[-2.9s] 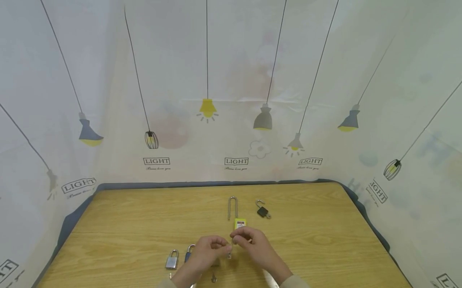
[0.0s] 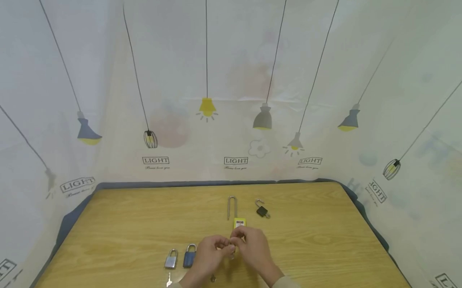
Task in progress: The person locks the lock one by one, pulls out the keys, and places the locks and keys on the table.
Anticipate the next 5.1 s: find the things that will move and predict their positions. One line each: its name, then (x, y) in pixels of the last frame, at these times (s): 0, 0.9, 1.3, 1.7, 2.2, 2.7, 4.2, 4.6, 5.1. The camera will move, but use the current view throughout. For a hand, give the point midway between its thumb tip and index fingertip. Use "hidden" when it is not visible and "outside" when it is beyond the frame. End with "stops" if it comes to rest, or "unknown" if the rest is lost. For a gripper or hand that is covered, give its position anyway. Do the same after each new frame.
small brass padlock: (232, 246) (230, 246) (228, 244) (226, 241) (226, 239) (229, 242) (230, 243) (230, 242) (224, 234)
left hand: (235, 242) (233, 242) (232, 239) (230, 235) (230, 234) (232, 236) (233, 237) (233, 235) (228, 228)
right hand: (231, 235) (231, 233) (235, 233) (236, 242) (231, 247) (229, 246) (231, 247) (232, 247) (231, 257)

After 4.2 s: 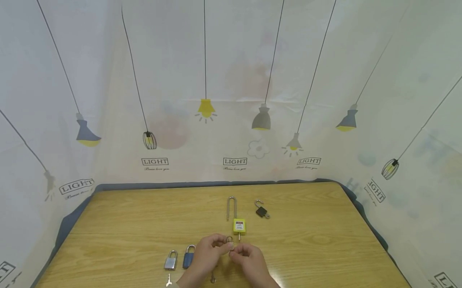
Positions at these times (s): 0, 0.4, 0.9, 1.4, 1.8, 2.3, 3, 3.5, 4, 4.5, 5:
small brass padlock: (230, 243) (230, 243) (224, 234) (225, 236) (224, 245) (228, 254) (230, 257) stops
small silver key: hidden hidden (230, 258) (232, 259) (235, 258) (240, 255) (241, 255) (240, 257) (241, 258) (235, 268) (228, 272)
left hand: (233, 237) (232, 236) (228, 229) (228, 231) (228, 240) (230, 251) (230, 252) (230, 253) (229, 253) (225, 249) (217, 246)
right hand: (231, 248) (232, 247) (230, 258) (232, 258) (235, 257) (241, 253) (242, 252) (241, 254) (241, 257) (238, 265) (232, 268)

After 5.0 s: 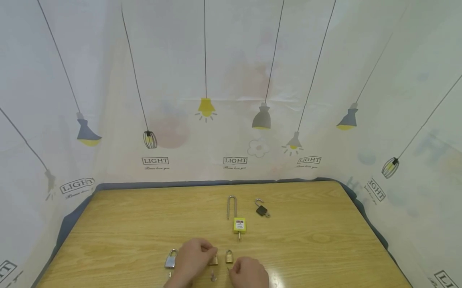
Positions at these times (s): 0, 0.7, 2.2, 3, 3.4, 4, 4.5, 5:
left hand: (218, 245) (216, 244) (235, 223) (242, 223) (241, 222) (236, 222) (237, 215) (238, 221)
right hand: (233, 267) (234, 268) (258, 247) (261, 245) (262, 246) (261, 246) (260, 241) (259, 208)

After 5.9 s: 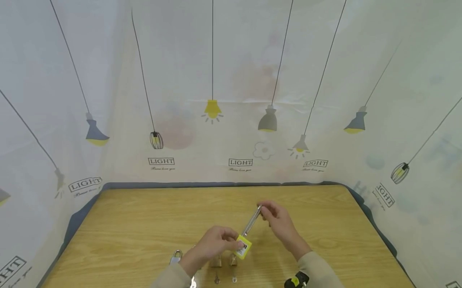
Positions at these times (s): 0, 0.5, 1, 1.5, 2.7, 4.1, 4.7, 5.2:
yellow long-shackle padlock: (243, 245) (242, 244) (242, 245) (242, 243) (241, 232) stops
left hand: (243, 237) (241, 236) (242, 238) (242, 235) (241, 224) stops
right hand: (259, 203) (259, 204) (258, 204) (253, 208) (242, 242) stops

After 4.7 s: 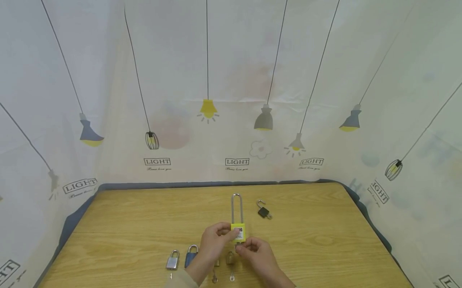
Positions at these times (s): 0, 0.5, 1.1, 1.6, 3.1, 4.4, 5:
yellow long-shackle padlock: (238, 230) (239, 231) (238, 229) (240, 228) (244, 234) (249, 246) (249, 247)
large silver key: (238, 247) (238, 248) (239, 245) (241, 246) (256, 258) (262, 256) (261, 258)
left hand: (238, 223) (238, 223) (236, 220) (238, 221) (241, 229) (247, 242) (246, 244)
right hand: (238, 242) (240, 243) (238, 238) (240, 239) (257, 252) (262, 252) (261, 254)

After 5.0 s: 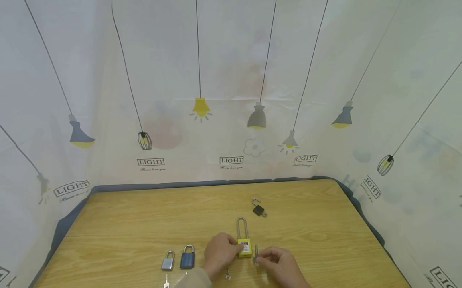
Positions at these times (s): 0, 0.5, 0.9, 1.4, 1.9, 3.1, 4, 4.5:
large silver key: (256, 256) (253, 260) (249, 268) (245, 272) stops
left hand: (241, 242) (235, 235) (228, 232) (223, 234) (224, 234) (226, 235) (224, 233) (225, 232)
right hand: (256, 252) (254, 255) (251, 262) (248, 266) (250, 267) (251, 266) (257, 233) (260, 211)

